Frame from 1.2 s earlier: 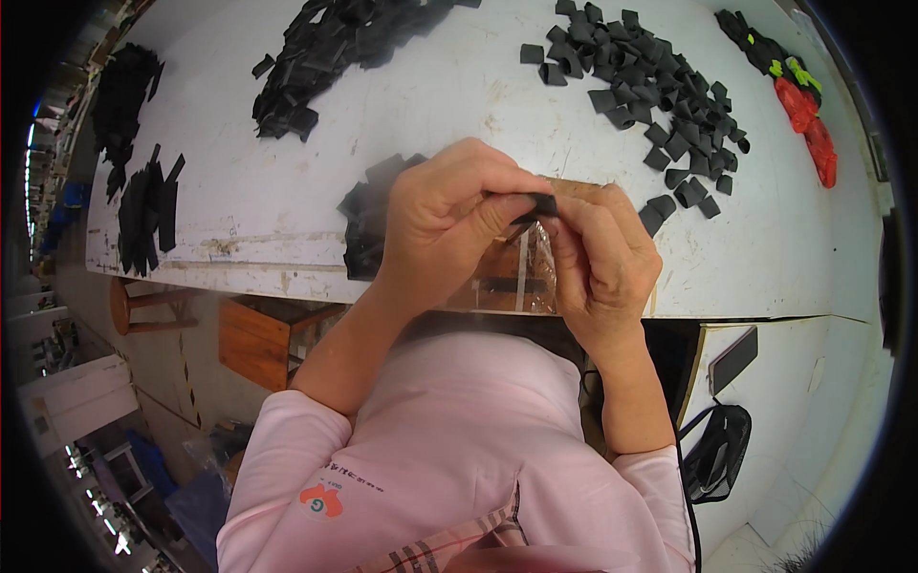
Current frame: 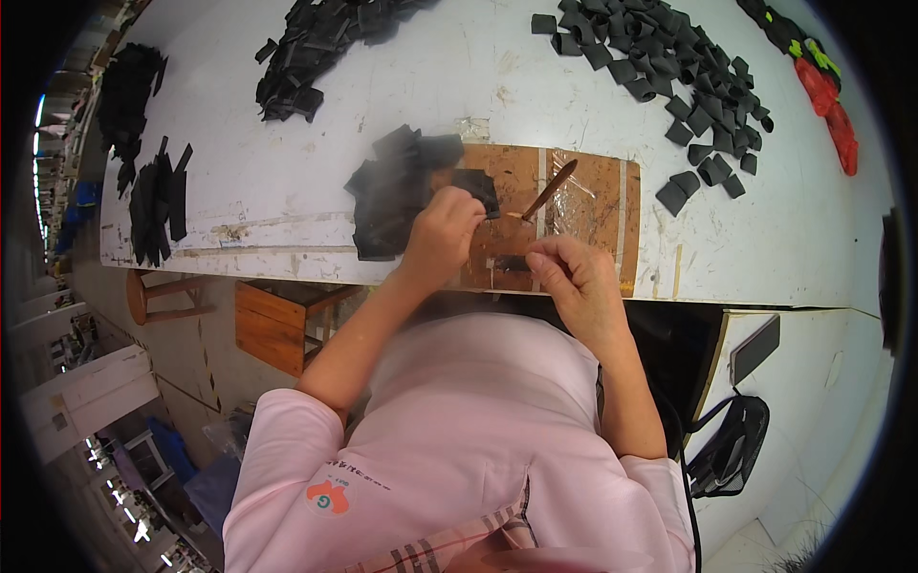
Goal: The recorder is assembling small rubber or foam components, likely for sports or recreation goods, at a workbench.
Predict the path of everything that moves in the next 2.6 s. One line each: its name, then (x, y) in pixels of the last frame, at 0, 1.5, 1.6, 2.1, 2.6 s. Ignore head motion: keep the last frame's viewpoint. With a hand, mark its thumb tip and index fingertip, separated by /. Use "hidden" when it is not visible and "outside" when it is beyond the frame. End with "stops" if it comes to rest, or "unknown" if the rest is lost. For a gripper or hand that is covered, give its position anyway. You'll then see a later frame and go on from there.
left hand: (477, 219)/(477, 214) (513, 258)/(519, 252) (510, 253)/(516, 248) (489, 269)/(495, 260) (518, 317)/(529, 315)
right hand: (536, 258)/(534, 257) (560, 265)/(549, 249) (553, 261)/(548, 245) (588, 341)/(590, 347) (750, 341)/(760, 365)

